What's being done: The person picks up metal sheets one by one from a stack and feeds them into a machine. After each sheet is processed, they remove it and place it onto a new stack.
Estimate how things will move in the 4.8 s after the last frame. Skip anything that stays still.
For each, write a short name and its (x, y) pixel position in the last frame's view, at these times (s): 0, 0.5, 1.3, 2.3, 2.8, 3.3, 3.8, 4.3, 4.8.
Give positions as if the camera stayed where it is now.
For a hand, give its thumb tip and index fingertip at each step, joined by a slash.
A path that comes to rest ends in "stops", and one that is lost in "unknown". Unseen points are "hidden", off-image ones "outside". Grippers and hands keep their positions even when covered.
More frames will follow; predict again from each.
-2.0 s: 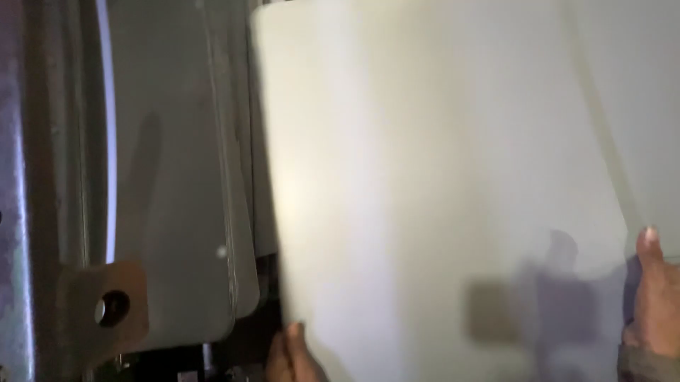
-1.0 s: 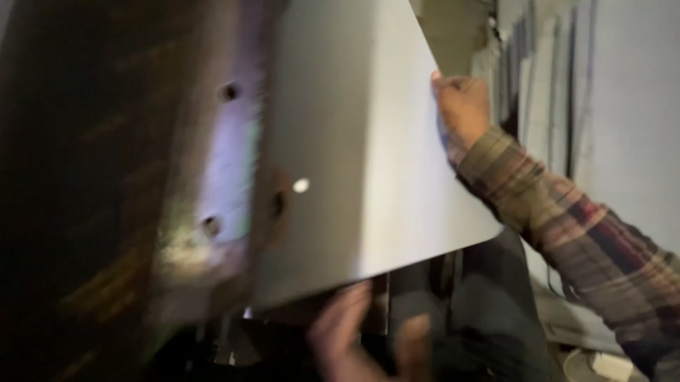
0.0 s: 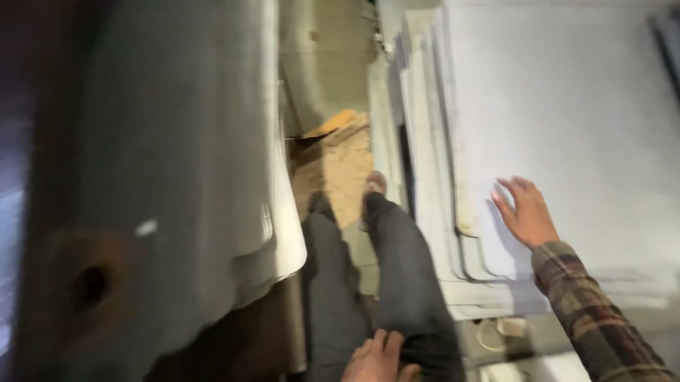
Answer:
grey metal sheet: (568, 122) (550, 157) (504, 151) (455, 206) (310, 218) (272, 186) (296, 178) (227, 154) (208, 164)
left hand: (413, 362)/(397, 344) (424, 305)/(408, 286) (410, 198)/(398, 204) (331, 292)/(321, 304) unknown
right hand: (492, 197)/(498, 179) (493, 198)/(500, 179) (473, 189)/(476, 182) (567, 262)/(564, 279) (450, 166)/(461, 191) (362, 87)/(366, 95) (345, 94)/(346, 104) (251, 66)/(259, 59) (418, 169)/(411, 160)

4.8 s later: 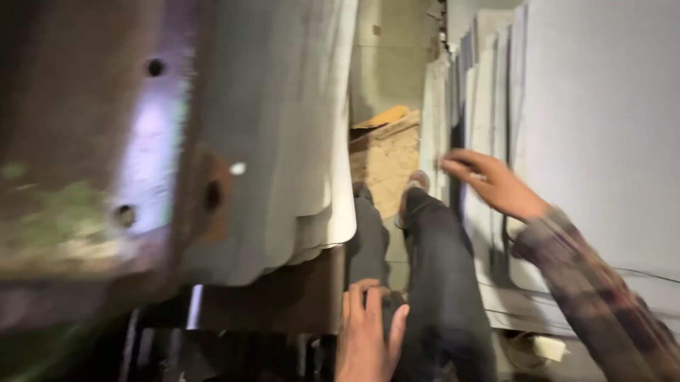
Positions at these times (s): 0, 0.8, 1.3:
scuffed grey metal sheet: (616, 133) (616, 133) (635, 142)
left hand: (404, 310)/(385, 293) (486, 310)/(479, 278) (469, 301)/(455, 278)
right hand: (454, 169)/(445, 161) (543, 221)/(552, 200) (511, 203)/(537, 182)

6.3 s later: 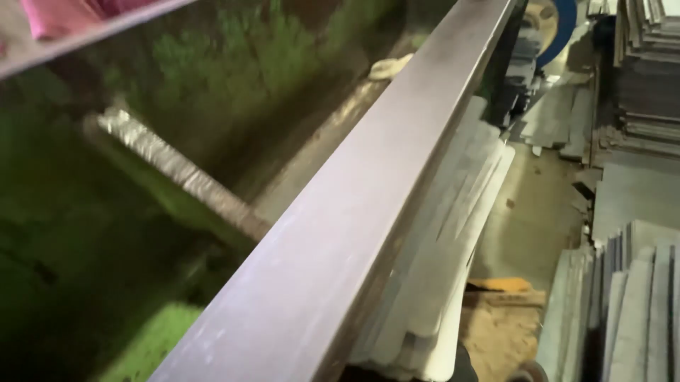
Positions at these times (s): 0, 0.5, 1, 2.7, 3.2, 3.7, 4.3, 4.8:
scuffed grey metal sheet: hidden hidden outside outside (517, 349) (453, 311) (392, 262) (383, 224)

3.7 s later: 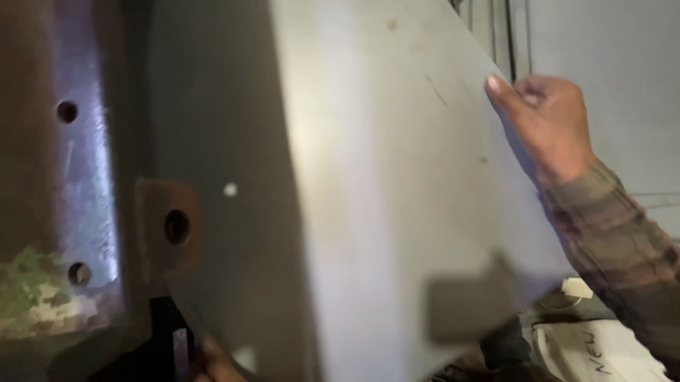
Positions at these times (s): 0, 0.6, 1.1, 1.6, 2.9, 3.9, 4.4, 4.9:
scuffed grey metal sheet: (351, 170) (253, 147) (185, 106) (185, 106) (185, 106) (185, 106) (185, 106) hidden
grey metal sheet: (627, 85) (627, 85) (627, 85) (627, 85) (631, 56) (523, 151) (367, 161) (295, 150)
left hand: (247, 348)/(226, 341) (341, 319)/(278, 305) (351, 337)/(311, 330) (438, 275)/(414, 262) (506, 126)/(469, 116) (358, 266)/(359, 284) unknown
right hand: (492, 78)/(503, 106) (314, 49)/(313, 47) (211, 80)/(210, 59) (527, 115)/(529, 99) (503, 191)/(527, 150) (666, 203)/(653, 222) (532, 87)/(541, 121) (346, 10)/(359, 34)

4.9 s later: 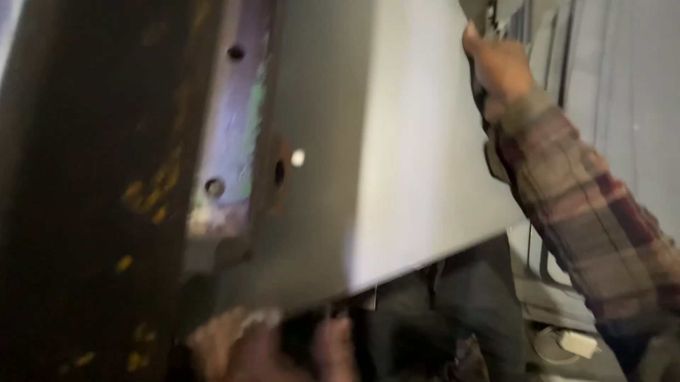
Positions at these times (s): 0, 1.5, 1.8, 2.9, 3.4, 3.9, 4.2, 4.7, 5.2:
grey metal sheet: (356, 138) (326, 61) (326, 61) (326, 61) (326, 61) hidden hidden hidden hidden
grey metal sheet: (637, 106) (637, 106) (637, 106) (672, 189) (528, 165) (402, 164) (392, 102) (337, 53) (306, 44)
right hand: (463, 30)/(461, 55) (605, 207)/(614, 190) (654, 211)/(671, 193) outside/(672, 334) outside/(659, 250) (555, 107)/(525, 123) (503, 6)/(487, 21) outside outside/(332, 12)

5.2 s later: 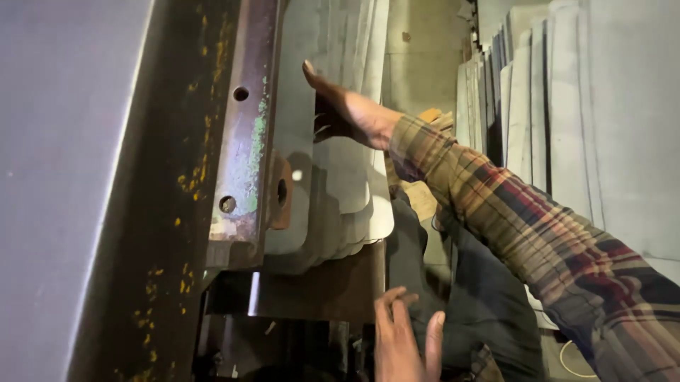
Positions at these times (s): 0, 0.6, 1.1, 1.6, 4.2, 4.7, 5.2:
grey metal sheet: (637, 133) (637, 133) (659, 135) (576, 148) (330, 177) (285, 152) (307, 120)
left hand: (434, 311)/(412, 297) (444, 297)/(426, 278) (484, 269)/(466, 253) (454, 168)/(433, 178) unknown
right hand: (310, 67)/(295, 107) (574, 173)/(576, 167) (549, 183)/(565, 160) (500, 230)/(509, 217) (395, 89)/(393, 100) (297, 104)/(304, 113) (324, 122)/(319, 119)

